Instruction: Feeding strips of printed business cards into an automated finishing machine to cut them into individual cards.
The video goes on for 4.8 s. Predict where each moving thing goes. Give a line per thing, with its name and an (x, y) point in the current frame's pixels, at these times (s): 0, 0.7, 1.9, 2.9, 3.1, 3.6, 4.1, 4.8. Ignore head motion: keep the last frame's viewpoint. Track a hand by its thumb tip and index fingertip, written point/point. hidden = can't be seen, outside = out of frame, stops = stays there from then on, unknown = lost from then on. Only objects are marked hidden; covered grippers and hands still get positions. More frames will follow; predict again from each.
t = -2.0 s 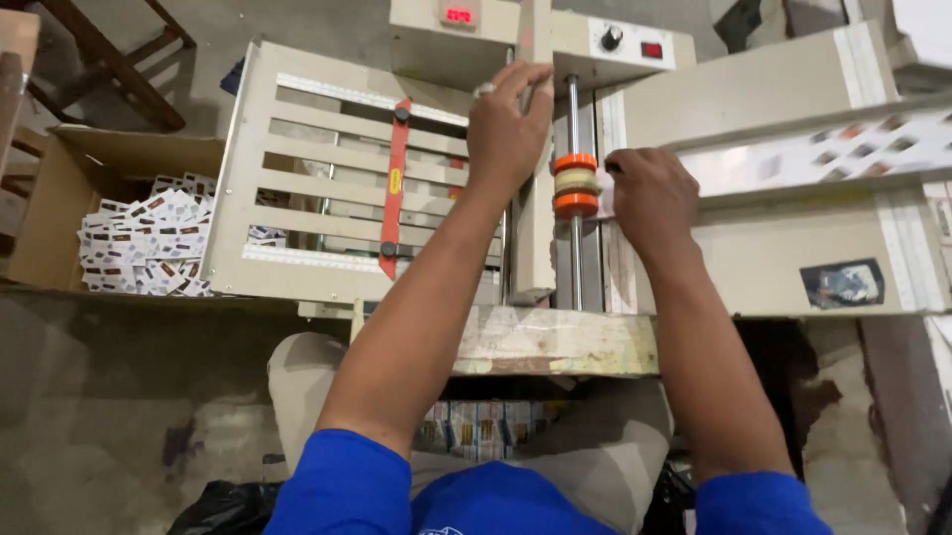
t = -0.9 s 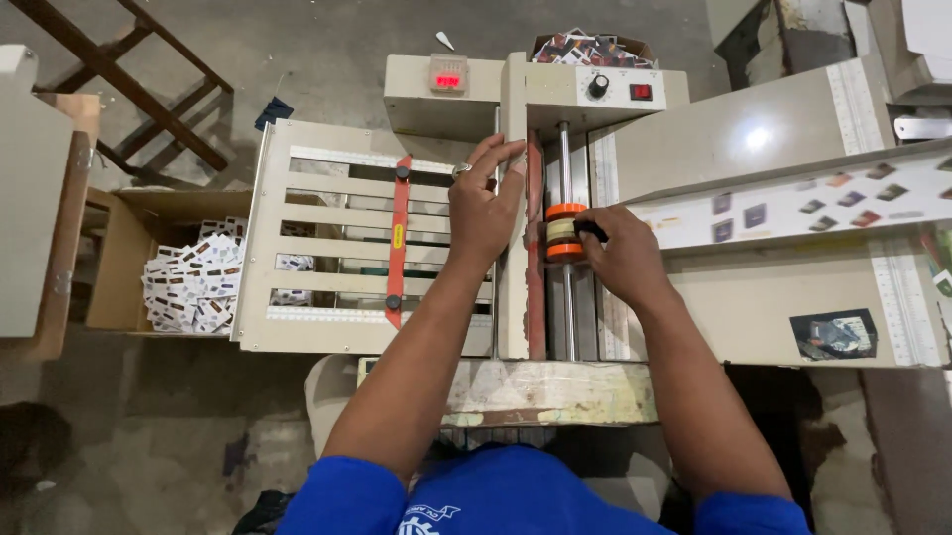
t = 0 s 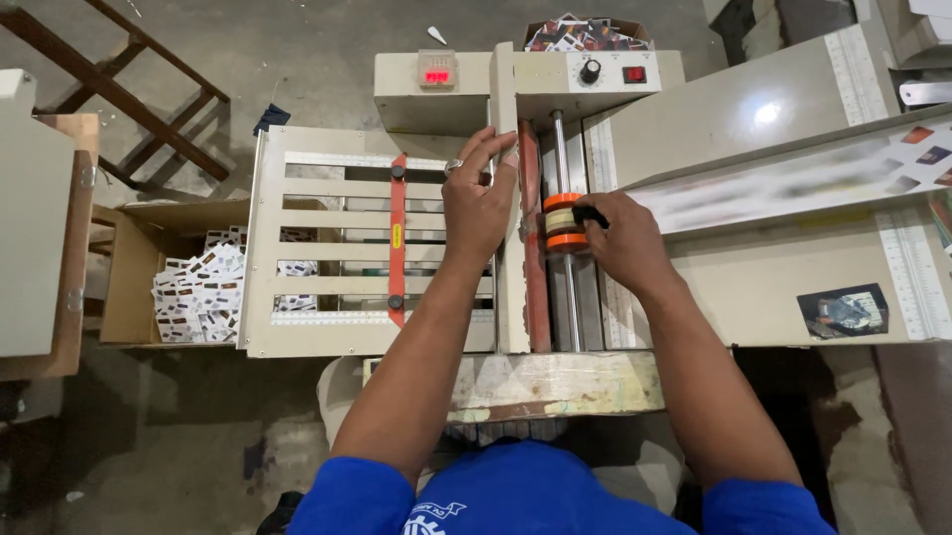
beige hinged machine cover: (509, 205) (551, 234) stops
small black pad: (589, 214) (613, 221) (619, 231) stops
left hand: (512, 160)/(516, 136) (539, 169)/(540, 139) (546, 175)/(551, 147) stops
right hand: (592, 223)/(580, 202) (617, 233)/(607, 212) (625, 244)/(615, 221) stops

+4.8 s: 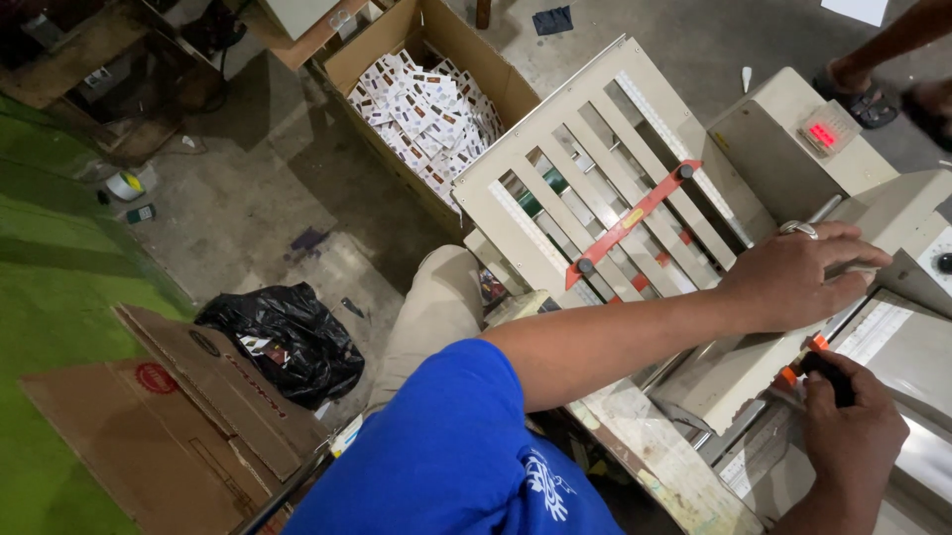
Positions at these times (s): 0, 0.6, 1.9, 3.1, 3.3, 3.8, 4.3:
beige hinged machine cover: (794, 325) (793, 324) (758, 282) (786, 299) stops
small black pad: (829, 374) (826, 373) (775, 332) (786, 343) (784, 341) (776, 336) (775, 335)
left hand: (861, 282)/(882, 263) (860, 280)/(879, 262) (799, 252)/(827, 229) (838, 260)/(860, 247) (839, 259)/(859, 245) (831, 257)/(855, 245) (844, 258)/(862, 247)
right hand: (820, 386)/(829, 363) (816, 387)/(829, 360) (761, 343)/(775, 319) (784, 362)/(779, 339) (782, 361)/(776, 334) (773, 357)/(772, 329) (774, 358)/(772, 328)

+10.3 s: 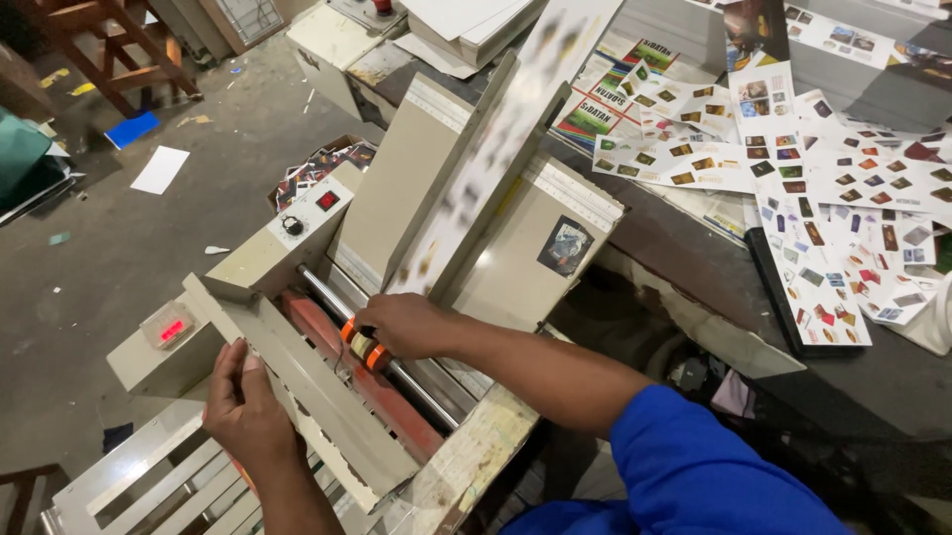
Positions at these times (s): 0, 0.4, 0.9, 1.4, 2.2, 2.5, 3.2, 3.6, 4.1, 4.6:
beige hinged machine cover: (295, 389) (293, 390) (290, 390) (291, 389) (291, 388) (292, 388) (294, 385) (279, 404) (269, 400) (277, 406)
left hand: (251, 365)/(245, 345) (249, 364)/(243, 345) (248, 365)/(243, 345) (248, 365)/(240, 345) (248, 366)/(242, 345) (250, 366)/(243, 344) (253, 366)/(243, 343) (246, 381)/(228, 365) stops
right hand: (384, 332)/(365, 332) (376, 328)/(364, 332) (376, 328)/(362, 329) (378, 332)/(361, 329) (378, 333)/(359, 325) (378, 333)/(359, 328) (378, 329)/(360, 326) (365, 345)/(347, 338) (360, 341)/(342, 334) (372, 331)/(357, 325)

